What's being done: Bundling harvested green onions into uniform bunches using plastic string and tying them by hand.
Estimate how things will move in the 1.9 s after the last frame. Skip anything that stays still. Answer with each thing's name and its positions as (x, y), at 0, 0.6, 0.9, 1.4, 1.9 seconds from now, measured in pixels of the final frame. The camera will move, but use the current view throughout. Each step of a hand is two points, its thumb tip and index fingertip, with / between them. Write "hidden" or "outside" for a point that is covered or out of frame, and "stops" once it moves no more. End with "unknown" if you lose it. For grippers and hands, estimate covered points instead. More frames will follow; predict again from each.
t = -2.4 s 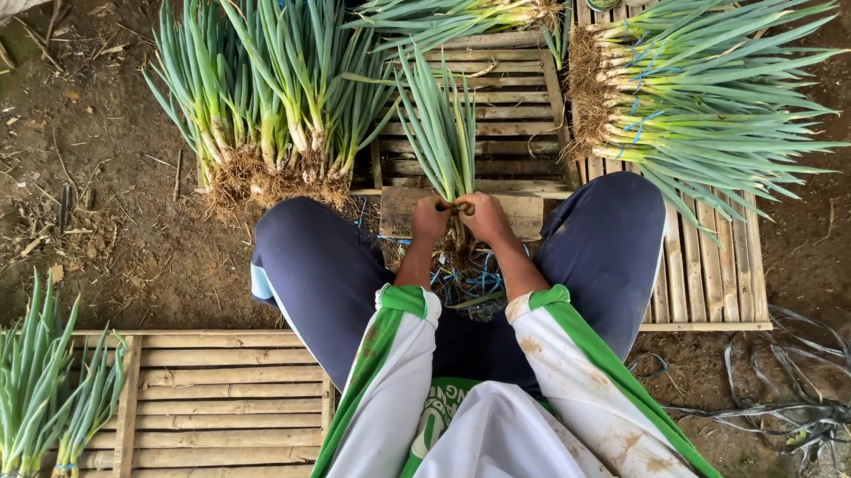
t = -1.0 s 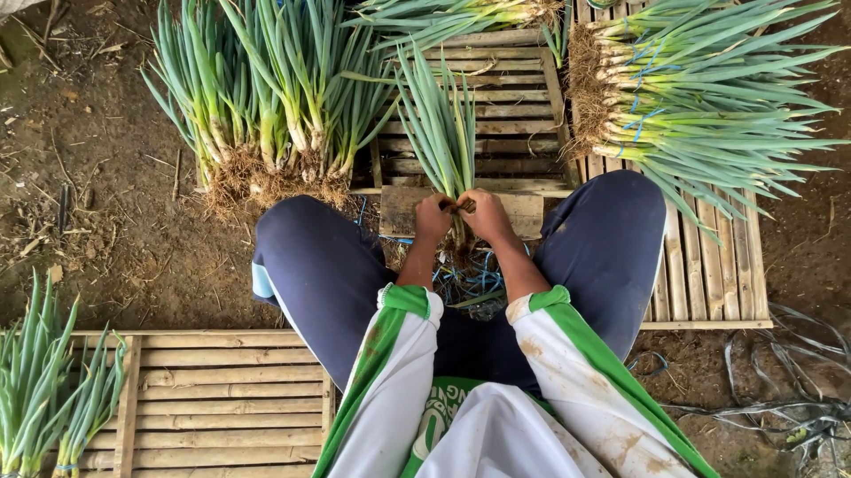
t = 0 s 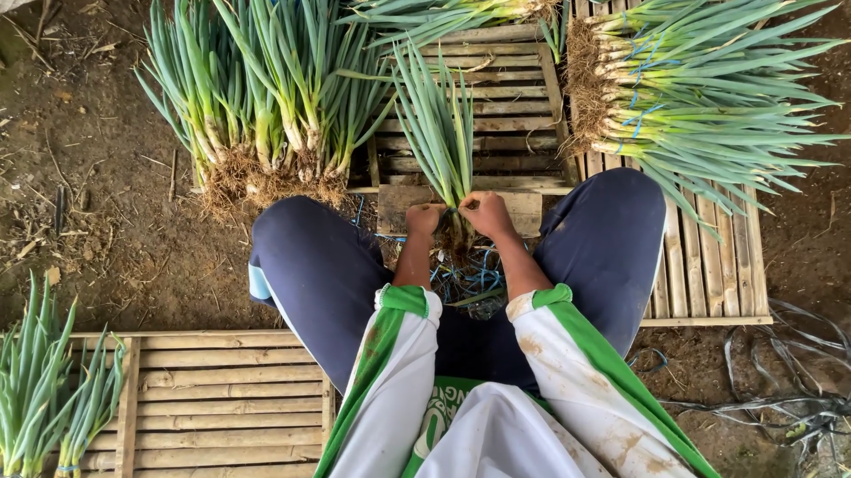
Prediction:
left hand: (437, 208)/(445, 206) (434, 208)/(440, 211) (436, 209)/(440, 212) (436, 208)/(434, 210) (464, 213)/(432, 209)
right hand: (462, 207)/(460, 204) (468, 209)/(467, 215) (468, 211)/(467, 214) (468, 215)/(468, 215) (455, 190)/(461, 210)

